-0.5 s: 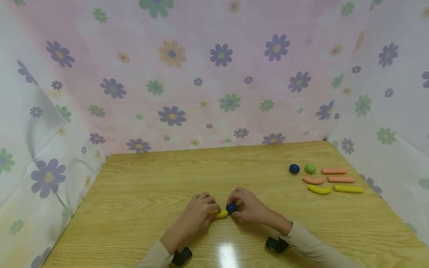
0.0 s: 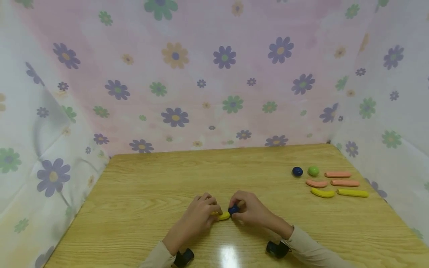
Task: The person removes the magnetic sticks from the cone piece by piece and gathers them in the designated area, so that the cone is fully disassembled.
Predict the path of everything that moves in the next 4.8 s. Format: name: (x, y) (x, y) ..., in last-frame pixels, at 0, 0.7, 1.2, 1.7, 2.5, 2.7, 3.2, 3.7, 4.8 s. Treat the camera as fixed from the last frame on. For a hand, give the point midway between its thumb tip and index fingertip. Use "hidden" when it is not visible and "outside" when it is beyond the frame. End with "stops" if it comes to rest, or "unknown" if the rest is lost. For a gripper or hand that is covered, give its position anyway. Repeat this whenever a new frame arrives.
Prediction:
dark blue magnetic ball: (234, 211) (257, 199) (272, 182) (280, 176) (280, 171) stops
right hand: (235, 214) (259, 202) (274, 185) (280, 177) (281, 171) (281, 170) (281, 171) (283, 171) (241, 211)

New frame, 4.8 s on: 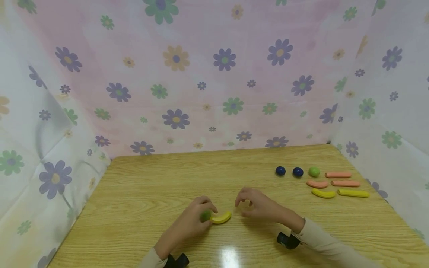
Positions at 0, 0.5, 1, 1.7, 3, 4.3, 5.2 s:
curved yellow magnetic stick: (221, 220) (222, 220) (225, 219) (249, 203) (289, 192) (291, 186) (289, 185)
green magnetic ball: (205, 216) (206, 216) (210, 217) (213, 211) (245, 186) (265, 170) (264, 170)
left hand: (219, 220) (216, 222) (220, 222) (221, 214) (254, 189) (273, 171) (271, 171)
right hand: (242, 212) (228, 223) (230, 221) (252, 206) (292, 195) (294, 187) (293, 186)

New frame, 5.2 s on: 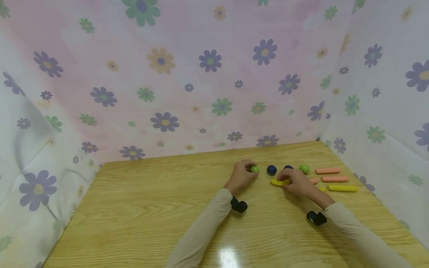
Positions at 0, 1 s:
left hand: (262, 170) (249, 173)

